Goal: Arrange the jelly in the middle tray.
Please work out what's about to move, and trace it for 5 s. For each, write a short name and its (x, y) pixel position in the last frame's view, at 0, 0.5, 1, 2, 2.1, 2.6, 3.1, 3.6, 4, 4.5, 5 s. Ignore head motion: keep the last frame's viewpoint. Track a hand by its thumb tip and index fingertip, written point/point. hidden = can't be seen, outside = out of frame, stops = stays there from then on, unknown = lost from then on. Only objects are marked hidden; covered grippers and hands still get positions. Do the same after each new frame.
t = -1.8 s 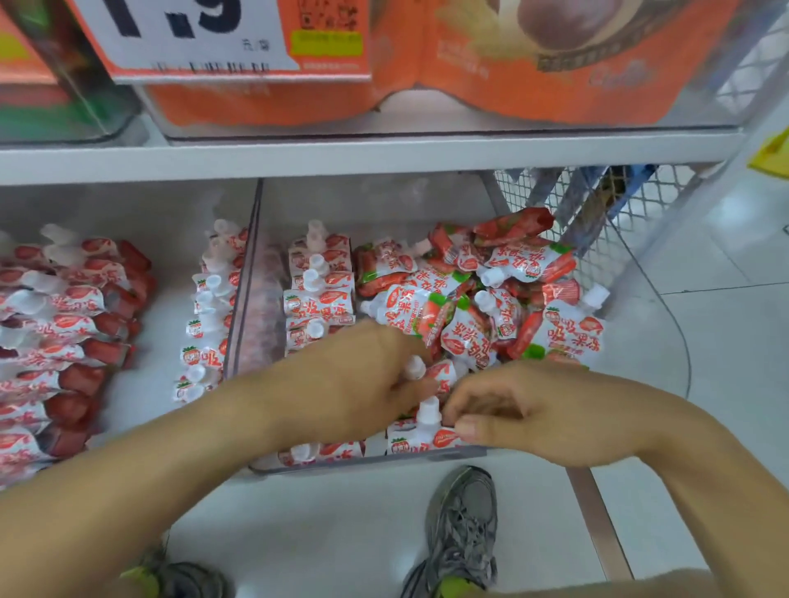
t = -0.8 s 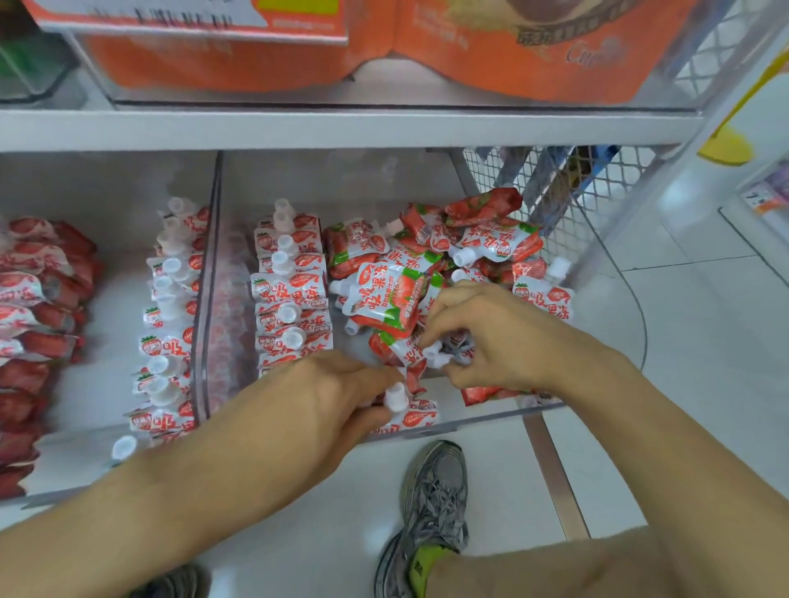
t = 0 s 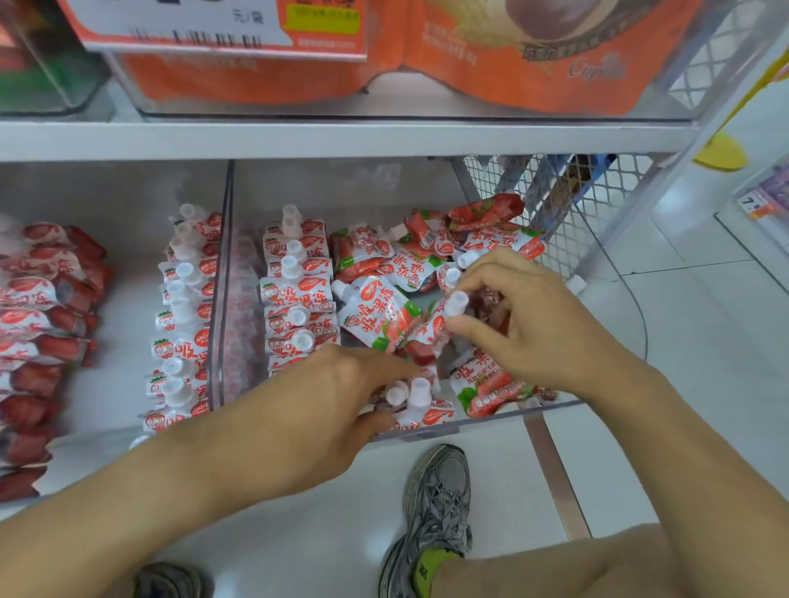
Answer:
red and white jelly pouch: (432, 330) (396, 357) stops
red and white jelly pouch: (476, 292) (476, 292) (463, 304) (440, 325) (452, 310) (349, 291) (201, 312) (217, 309) (225, 306) (233, 308) (240, 307)
red and white jelly pouch: (378, 313) (378, 313) (374, 299) (367, 291) (367, 291) (367, 291) (367, 291) (367, 291) (367, 291) (366, 289) (372, 263)
red and white jelly pouch: (362, 249) (362, 249) (362, 249) (362, 249) (362, 249) (362, 249) (357, 254) (370, 258) (438, 302) (458, 351) (458, 351)
left hand: (402, 408)/(427, 380) (410, 402)/(408, 322) (411, 398)/(411, 354) (422, 385)/(426, 304) (423, 389)/(427, 306) (380, 315)/(351, 256) (229, 309)/(195, 298) (239, 300)/(214, 288) (239, 296)/(214, 291) (240, 294)/(214, 288) (242, 296)/(220, 285)
right hand: (448, 317)/(457, 303) (418, 354)/(397, 347) (364, 322)/(360, 282) (427, 363)/(408, 312) (437, 320)/(433, 316) (426, 309)/(406, 264) (348, 316)/(345, 229) (389, 271)/(344, 247) (416, 334)/(441, 323) (365, 304)/(356, 271) (359, 281)/(375, 254)

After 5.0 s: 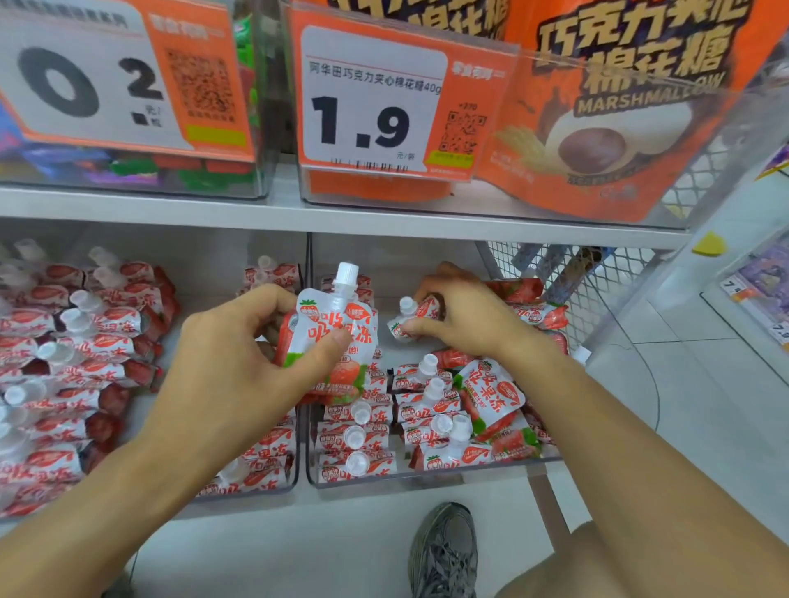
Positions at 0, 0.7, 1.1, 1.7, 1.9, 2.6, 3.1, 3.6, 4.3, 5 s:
red and white jelly pouch: (330, 345) (354, 312) (425, 324) (416, 359) stops
red and white jelly pouch: (417, 317) (419, 364) (427, 379) stops
red and white jelly pouch: (460, 324) (460, 324) (446, 316) (430, 307) (425, 308) (406, 309) (399, 324) (406, 327) (408, 319) (408, 319)
left hand: (348, 337)/(321, 326) (382, 318)/(359, 288) (429, 319)/(420, 302) (434, 369)/(438, 321) (434, 367)/(449, 316) (359, 332)/(350, 316) (320, 341)/(350, 320) (329, 338)/(351, 329) (350, 343)/(344, 321) (467, 448)/(474, 440)
right hand: (403, 331)/(417, 309) (429, 368)/(400, 357) (422, 330)/(409, 311) (433, 310)/(429, 274) (419, 323)/(428, 292) (400, 306)/(395, 295) (392, 320)/(405, 330) (400, 307)/(393, 320) (432, 274)/(414, 279) (491, 398)/(476, 386)

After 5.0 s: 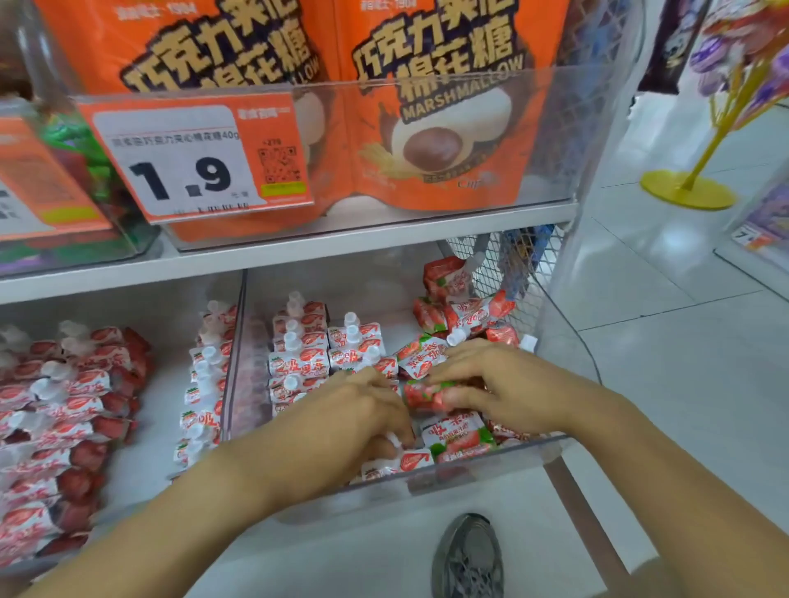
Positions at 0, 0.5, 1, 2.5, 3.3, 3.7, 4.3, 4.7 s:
red and white jelly pouch: (432, 396) (446, 338) (328, 340) (338, 381) (370, 362) (408, 282) (350, 306) (358, 311)
red and white jelly pouch: hidden hidden (440, 315) (397, 376) (390, 390) (407, 265) (363, 294) (364, 296)
left hand: (405, 451)/(415, 442) (406, 457)/(407, 444) (349, 360)/(308, 297) (353, 357)/(355, 368) (363, 392)/(367, 338) (277, 366)/(245, 309) (252, 368)/(253, 329) (252, 367)/(257, 332)
right hand: (434, 397)/(425, 388) (470, 297)/(462, 344) (421, 317)/(416, 311) (389, 290)/(402, 276) (373, 400)/(365, 351) (384, 309)/(413, 279) (371, 309)/(369, 293) (357, 322)/(368, 295)

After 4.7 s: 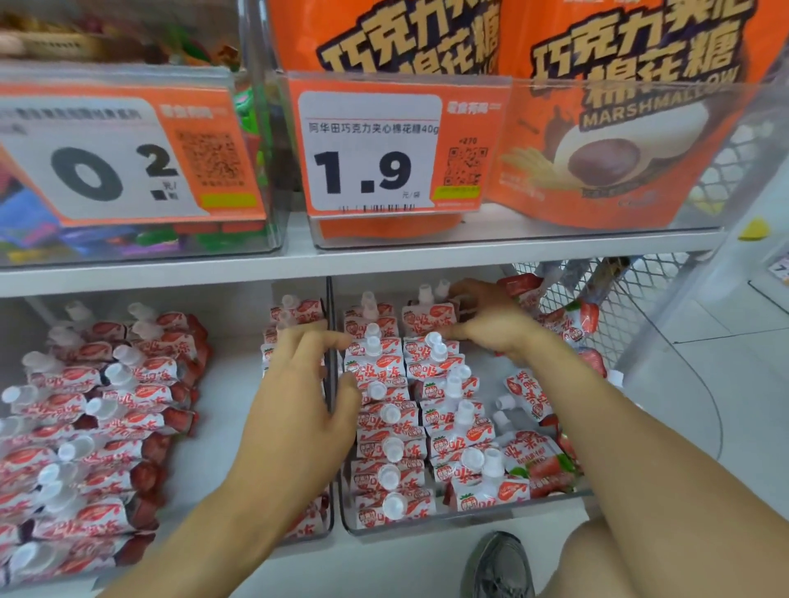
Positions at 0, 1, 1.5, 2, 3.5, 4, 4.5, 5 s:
red and white jelly pouch: (438, 305) (419, 308) stops
red and white jelly pouch: (538, 460) (538, 460) (538, 460) hidden (540, 483) (556, 482) (547, 483) (547, 483)
red and white jelly pouch: hidden hidden hidden (623, 414) (589, 415) (589, 427) (528, 456) (526, 460)
left hand: (350, 375)/(357, 338) (358, 369)/(363, 334) (353, 369)/(357, 340) (355, 368)/(353, 340) (588, 510)/(563, 477) (610, 498)/(557, 486) (604, 519)/(568, 406) (588, 503)/(566, 434)
right hand: (431, 331)/(441, 303) (441, 320)/(453, 335) (465, 362)/(470, 398) (482, 449)/(501, 438) (580, 430)/(560, 375) (593, 462)/(603, 403) (556, 442)/(526, 432) (580, 443)/(553, 404)

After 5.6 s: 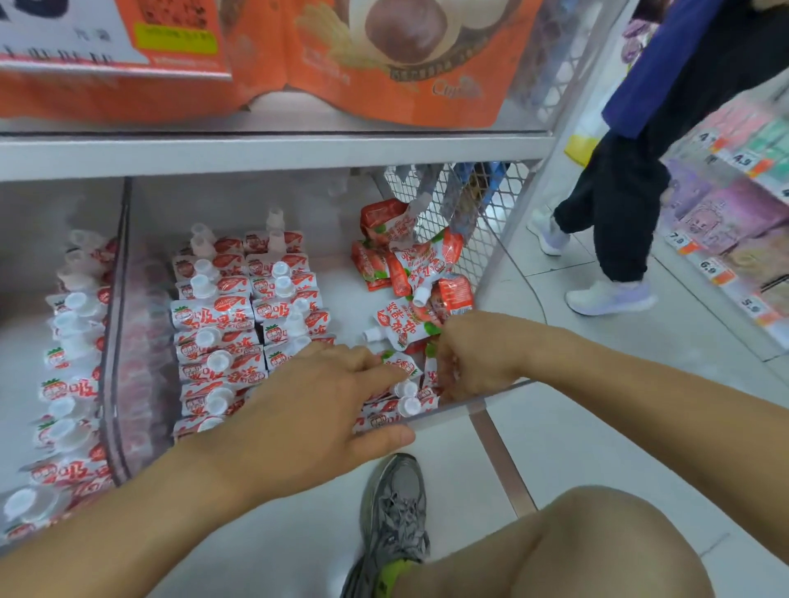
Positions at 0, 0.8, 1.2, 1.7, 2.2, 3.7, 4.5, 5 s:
red and white jelly pouch: (434, 367) (444, 354) (385, 328) (378, 358) stops
red and white jelly pouch: (403, 322) (403, 322) (403, 322) (403, 322) (399, 296) (363, 331) (374, 336) (374, 336)
red and white jelly pouch: (427, 263) (427, 263) (427, 263) (427, 263) (427, 263) (427, 263) (425, 254) (411, 265)
left hand: (417, 426)/(410, 371) (421, 426)/(416, 366) (409, 425)/(402, 386) (354, 428)/(341, 375) (356, 424)/(336, 397) (359, 427)/(344, 385) (362, 437)/(349, 394) (361, 439)/(347, 396)
right hand: (441, 390)/(450, 384) (456, 359)/(473, 349) (395, 313)/(367, 297) (385, 306)/(365, 283) (400, 315)/(391, 292) (358, 309)/(340, 316) (416, 271)/(423, 214) (413, 275)/(400, 245)

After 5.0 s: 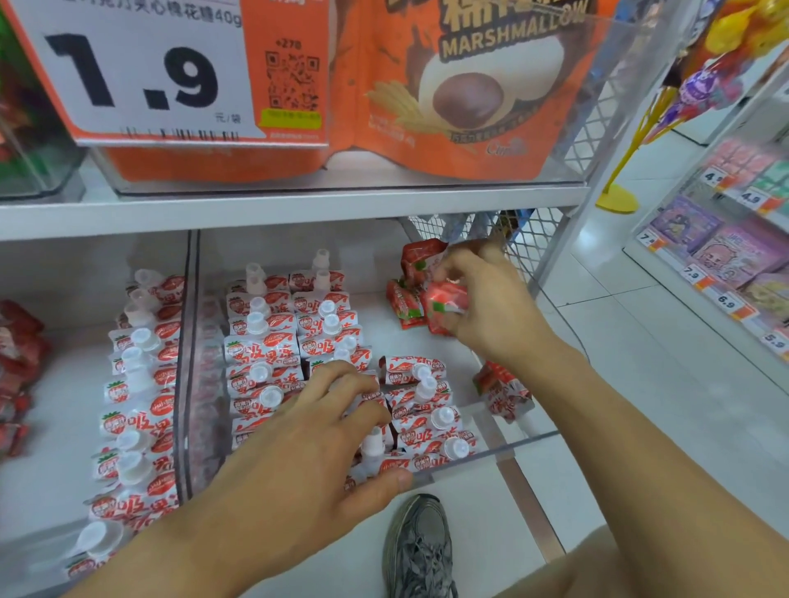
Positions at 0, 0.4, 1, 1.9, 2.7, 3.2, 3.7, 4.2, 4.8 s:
red and white jelly pouch: (446, 302) (420, 332) (403, 346) (407, 353) stops
red and white jelly pouch: (444, 304) (444, 304) (444, 304) (457, 307) (410, 323) stops
red and white jelly pouch: (423, 260) (423, 260) (423, 260) (423, 260) (436, 292) (414, 279) (391, 265) (366, 251) (379, 273)
left hand: (414, 476)/(393, 432) (417, 474)/(395, 427) (418, 475)/(398, 426) (456, 374)/(437, 324) (400, 335)/(395, 318) (393, 326)/(399, 306) (394, 290)/(393, 263) (379, 262)/(348, 257) (388, 296)/(384, 270)
right hand: (447, 311)/(436, 284) (434, 348)/(418, 303) (396, 286)/(374, 327) (461, 320)/(441, 293) (457, 295)/(437, 260) (446, 312)/(432, 268) (423, 272)/(426, 236) (398, 298)/(408, 294) (395, 294)/(400, 279)

